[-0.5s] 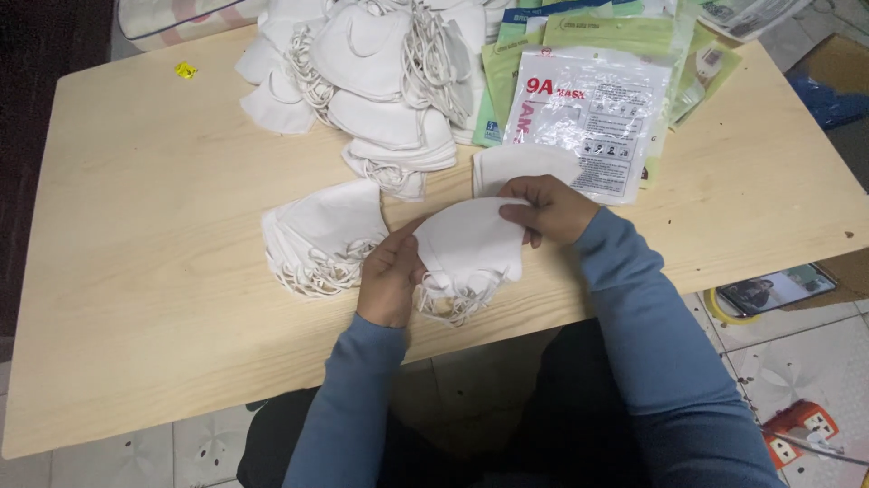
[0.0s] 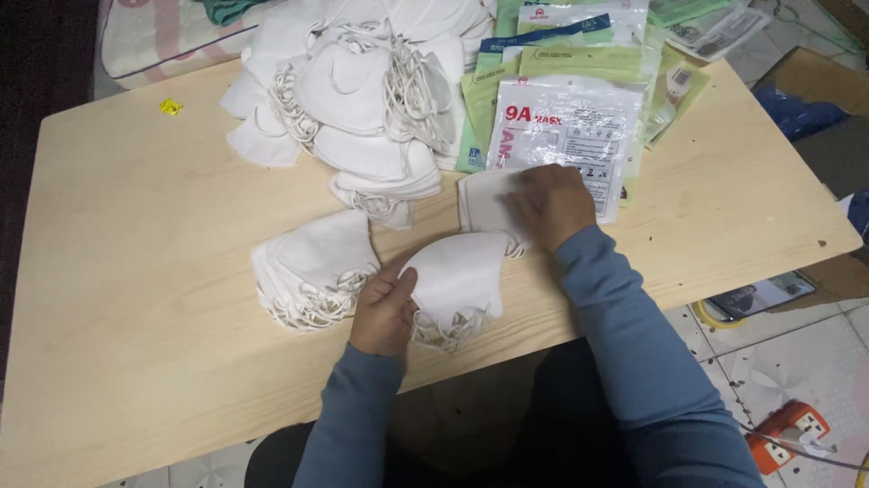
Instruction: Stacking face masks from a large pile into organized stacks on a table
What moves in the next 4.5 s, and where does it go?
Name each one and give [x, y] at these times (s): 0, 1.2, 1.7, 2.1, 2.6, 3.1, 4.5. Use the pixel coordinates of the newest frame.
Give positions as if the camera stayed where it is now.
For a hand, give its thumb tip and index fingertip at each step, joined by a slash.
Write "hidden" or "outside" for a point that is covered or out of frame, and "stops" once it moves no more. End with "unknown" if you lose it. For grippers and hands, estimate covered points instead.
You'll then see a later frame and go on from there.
white folded face mask: [494, 202] [452, 266] [451, 274] [454, 280] [455, 281] hidden hidden
white folded face mask: hidden [487, 197] [487, 197] [487, 197] [487, 202] [452, 260] [447, 280]
white folded face mask: hidden hidden hidden hidden hidden [495, 191] [487, 220]
right hand: [509, 196]/[515, 175] [458, 259]/[460, 235] [497, 192]/[504, 175] [511, 201]/[525, 157] [520, 193]/[520, 183] [485, 232]/[476, 230] [510, 215]/[497, 209]

